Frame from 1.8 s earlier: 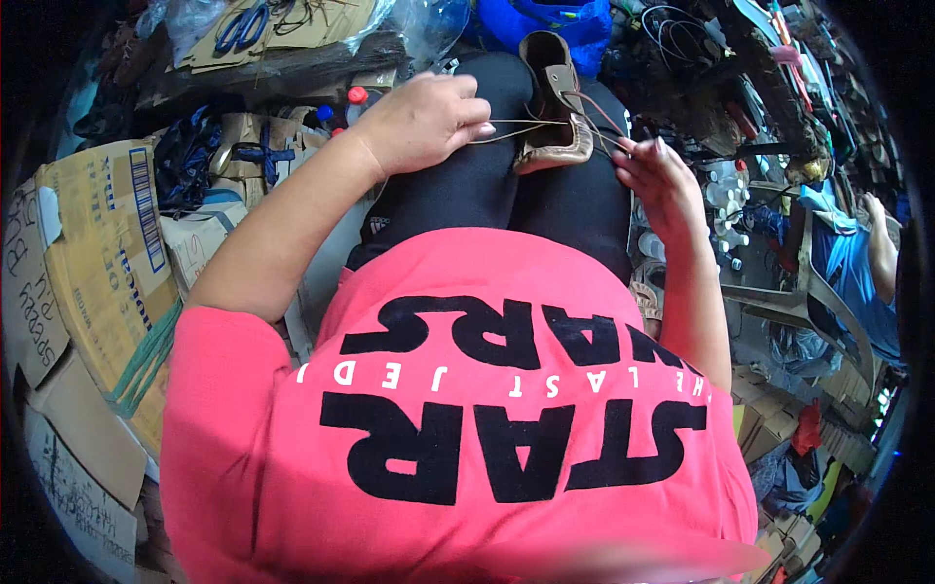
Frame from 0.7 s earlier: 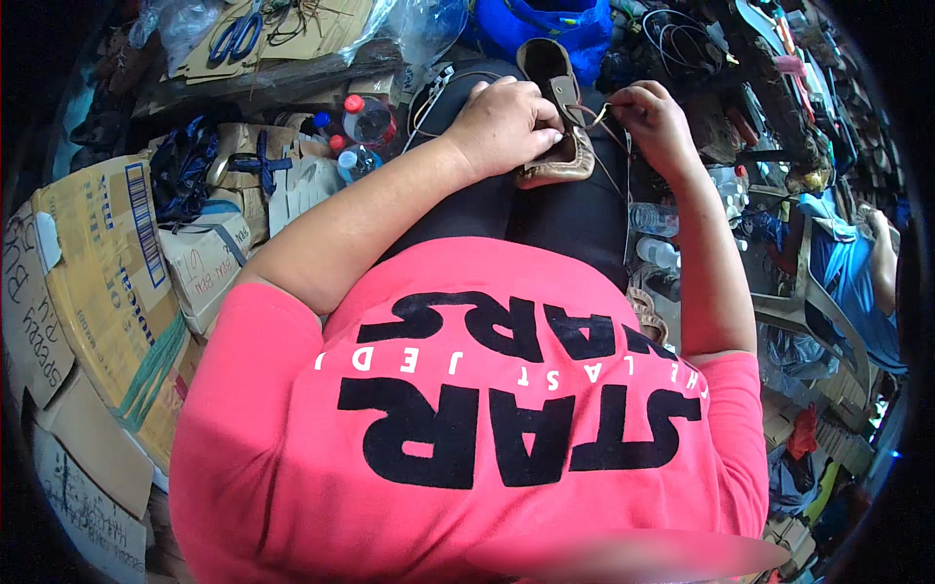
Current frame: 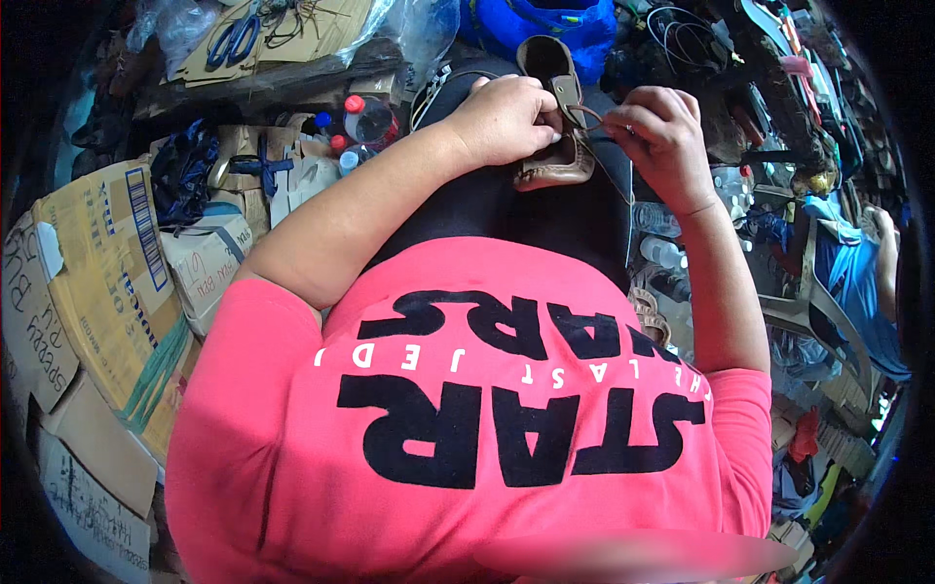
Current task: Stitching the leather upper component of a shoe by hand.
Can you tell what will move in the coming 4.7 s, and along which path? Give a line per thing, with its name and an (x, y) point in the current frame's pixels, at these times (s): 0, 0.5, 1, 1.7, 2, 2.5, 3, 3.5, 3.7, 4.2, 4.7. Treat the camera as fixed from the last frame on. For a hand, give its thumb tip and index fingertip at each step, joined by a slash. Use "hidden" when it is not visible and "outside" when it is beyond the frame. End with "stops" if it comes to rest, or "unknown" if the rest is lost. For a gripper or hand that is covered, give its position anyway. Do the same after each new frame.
tan stitching thread: (603, 165) (604, 171) (541, 144) (542, 148) (547, 152) (560, 148) (525, 122) (521, 128) (530, 137) (534, 147) (537, 151)
left hand: (548, 134)/(548, 122) (549, 141)/(544, 130) (525, 130)/(528, 118) (538, 142)/(540, 132) (538, 142)/(537, 133) (543, 142)/(546, 135) (463, 102)/(461, 106) (327, 133)/(321, 126) (500, 121)/(506, 91) (570, 147)/(573, 123) (574, 150)/(582, 138)
right hand: (617, 128)/(617, 115) (607, 137)/(599, 131) (616, 138)/(608, 131) (611, 143)/(608, 139) (617, 142)/(612, 140) (605, 149)/(598, 141) (718, 146)/(708, 141) (713, 216)/(711, 215) (647, 169)/(639, 155) (616, 150)/(608, 142) (611, 167)/(603, 156)

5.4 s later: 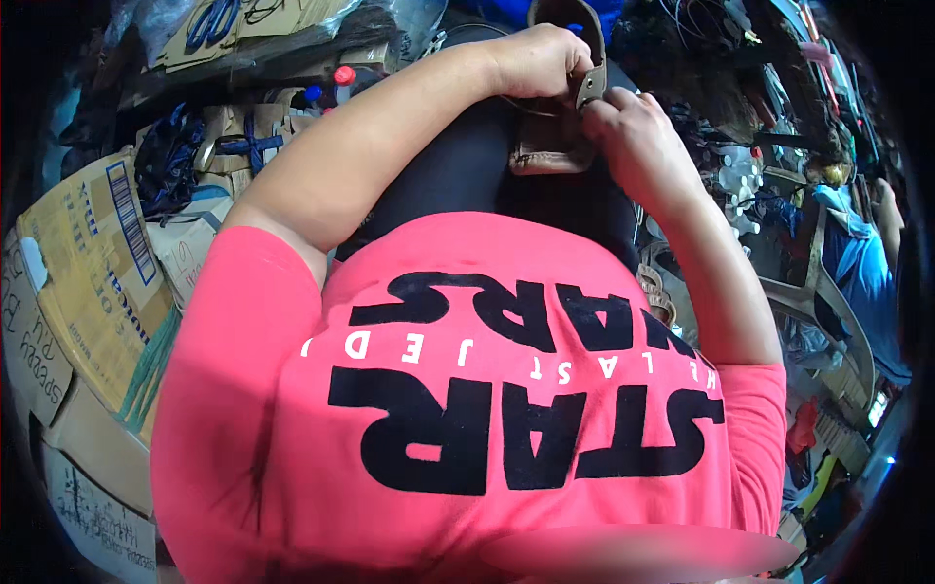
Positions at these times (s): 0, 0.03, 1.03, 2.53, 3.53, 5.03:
brown leather shoe upper: (564, 96) (565, 97) (554, 89) (568, 95) (565, 92) (591, 111)
tan stitching thread: (533, 109) (534, 110) (508, 95) (516, 65) (599, 148) (583, 104)
left hand: (566, 107)/(577, 96) (566, 106)/(579, 93) (427, 3)/(402, 49) (478, 12)/(462, 3) (561, 111)/(566, 86) (607, 128)/(624, 127)
right hand: (604, 128)/(594, 125) (605, 129)/(595, 124) (654, 180)/(665, 196) (661, 198)/(654, 178) (630, 149)/(616, 132) (657, 146)/(649, 138)

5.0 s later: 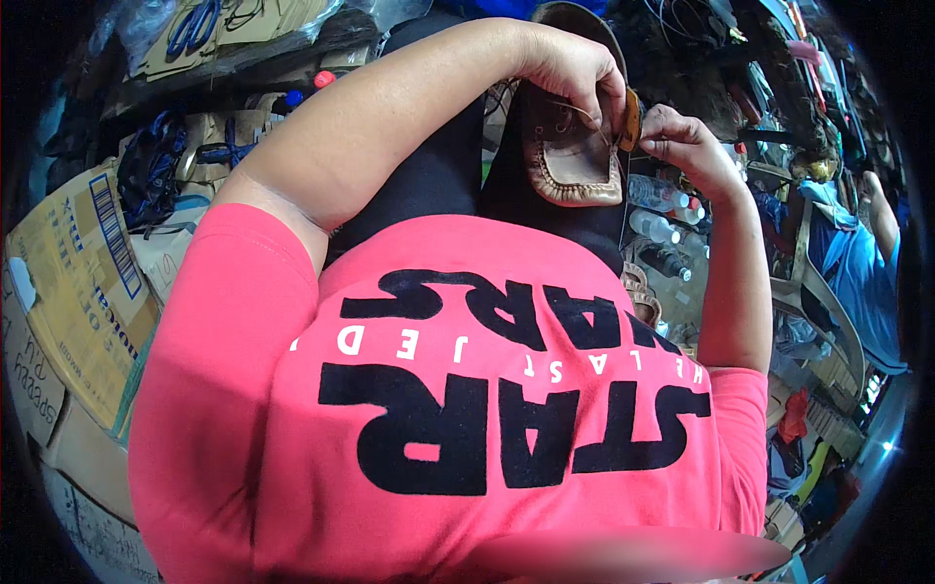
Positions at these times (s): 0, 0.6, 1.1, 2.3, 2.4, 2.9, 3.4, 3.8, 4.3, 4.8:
brown leather shoe upper: (576, 114) (569, 112) (559, 111) (563, 107) (568, 111) (578, 113) (567, 105) (547, 97) stops
tan stitching thread: (567, 107) (557, 114) (541, 109) (550, 104) (548, 112) (573, 119) (558, 109) (481, 38) (414, 80) (521, 110)
left hand: (591, 130)/(608, 130) (612, 115)/(590, 124) (581, 130)/(583, 118) (605, 136)/(593, 120) (598, 139)/(597, 127) (598, 135)/(606, 129) (589, 132)/(599, 121) outside (194, 56)/(211, 19) (474, 117)/(484, 108)
right hand: (642, 148)/(633, 140) (660, 146)/(640, 133) (635, 173)/(623, 156) (638, 157)/(625, 139) (642, 160)/(627, 142) (643, 163)/(627, 146) (619, 152)/(611, 141) (588, 139)/(587, 125) (598, 135)/(585, 108) (604, 141)/(593, 94)

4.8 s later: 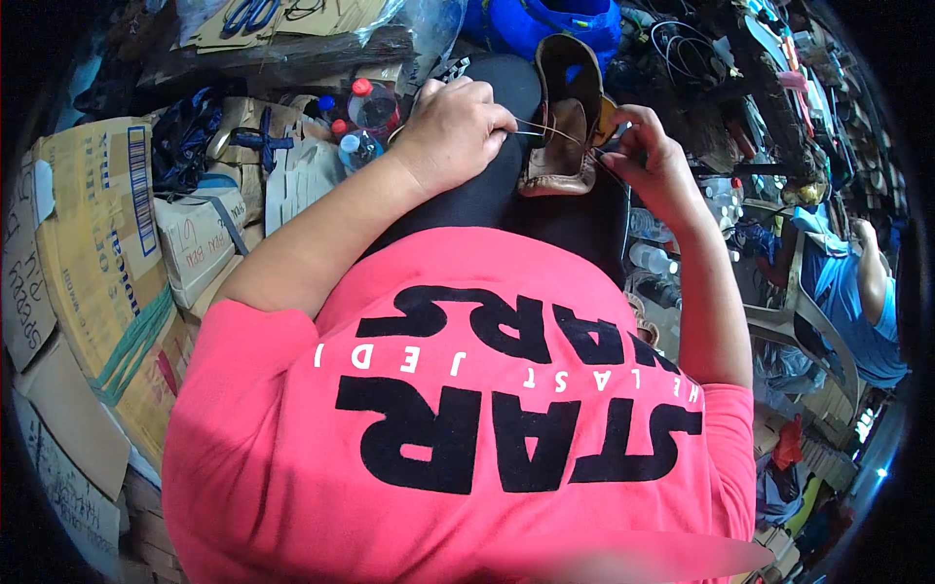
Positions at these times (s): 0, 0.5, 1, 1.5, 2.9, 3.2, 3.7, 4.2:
tan stitching thread: (544, 128) (570, 132) (569, 130) (569, 130) (561, 124) (451, 67) (447, 68) (546, 103)
left hand: (501, 131)/(511, 125) (540, 123)/(553, 119) (538, 113)/(553, 114) (539, 114)/(552, 115) (537, 131)/(553, 130) (539, 121)/(557, 122) (541, 124)/(557, 121) (519, 138)/(527, 125)
right hand: (613, 163)/(606, 120) (605, 163)/(613, 119) (605, 163)/(610, 118) (607, 164)/(610, 118) (602, 167)/(597, 153) (601, 162)/(595, 150) (602, 162)/(596, 146) (607, 169)/(605, 155)

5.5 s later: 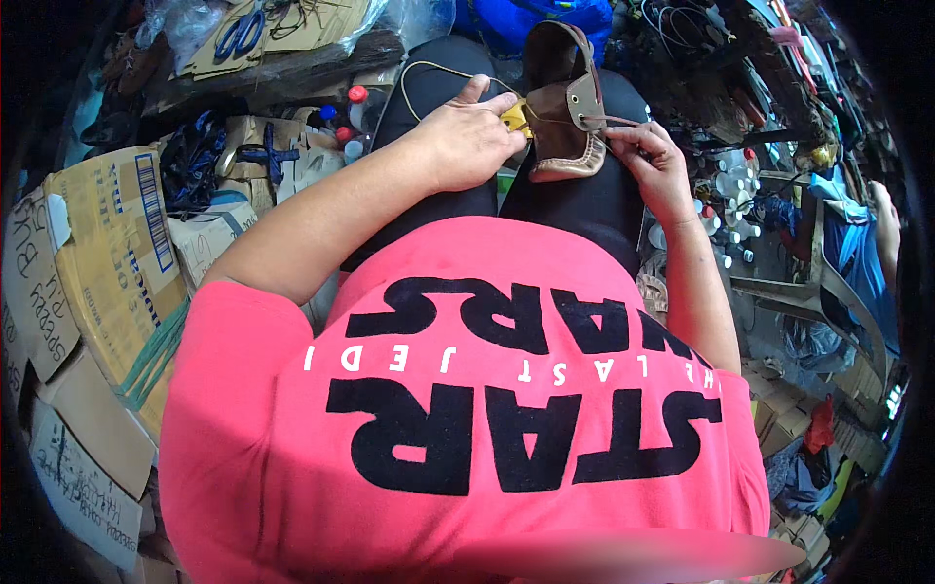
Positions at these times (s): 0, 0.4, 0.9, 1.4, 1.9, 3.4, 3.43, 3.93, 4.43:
brown leather shoe upper: (562, 105) (558, 104) (544, 98) (542, 95) (548, 98) stops
tan stitching thread: (427, 64) (494, 63) (422, 56) (525, 99) (551, 102) (419, 74) (419, 74) (429, 62) (434, 50)
left hand: (495, 143)/(505, 142) outside (152, 0)/outside (467, 82)/(478, 79) (515, 100)/(524, 97) (532, 103)/(544, 101) (533, 103)/(545, 100) (532, 98)/(545, 99) (543, 101)/(554, 99)
right hand: (615, 147)/(608, 130) (609, 143)/(598, 125) (605, 117)/(569, 83) (608, 128)/(589, 86) (604, 129)/(600, 91) (601, 128)/(588, 116) stops

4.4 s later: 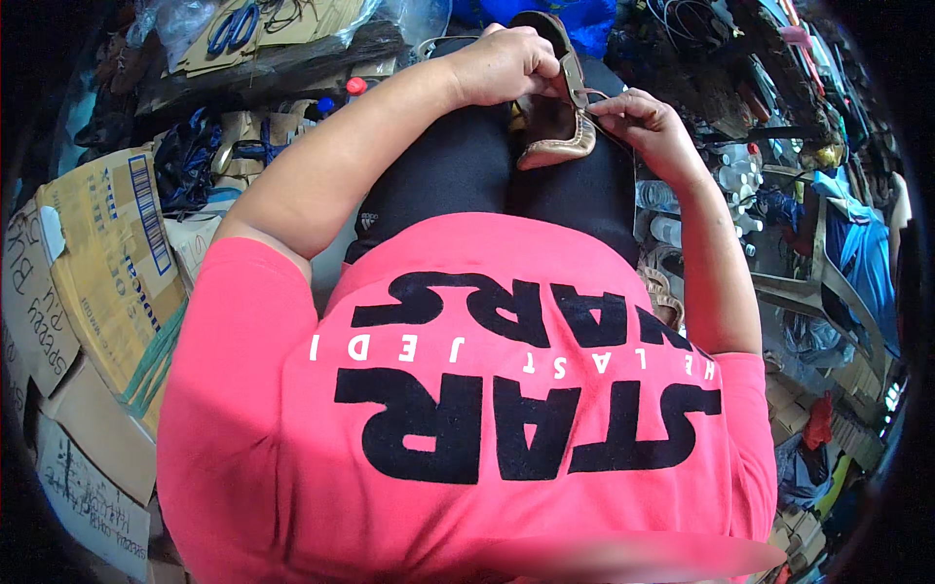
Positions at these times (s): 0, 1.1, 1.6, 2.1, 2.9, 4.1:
tan stitching thread: (432, 42) (418, 58) (420, 57) (415, 72) (413, 73) (565, 98)
left hand: (546, 94)/(558, 92) (522, 93)/(540, 93) (528, 101)/(542, 103) (523, 96)/(539, 87) (523, 93)/(537, 89) (535, 108)/(548, 103)
right hand: (601, 122)/(590, 109) (602, 126)/(588, 107) (602, 129)/(588, 111) (600, 128)/(594, 108) (619, 110)/(563, 81) (612, 123)/(618, 88)

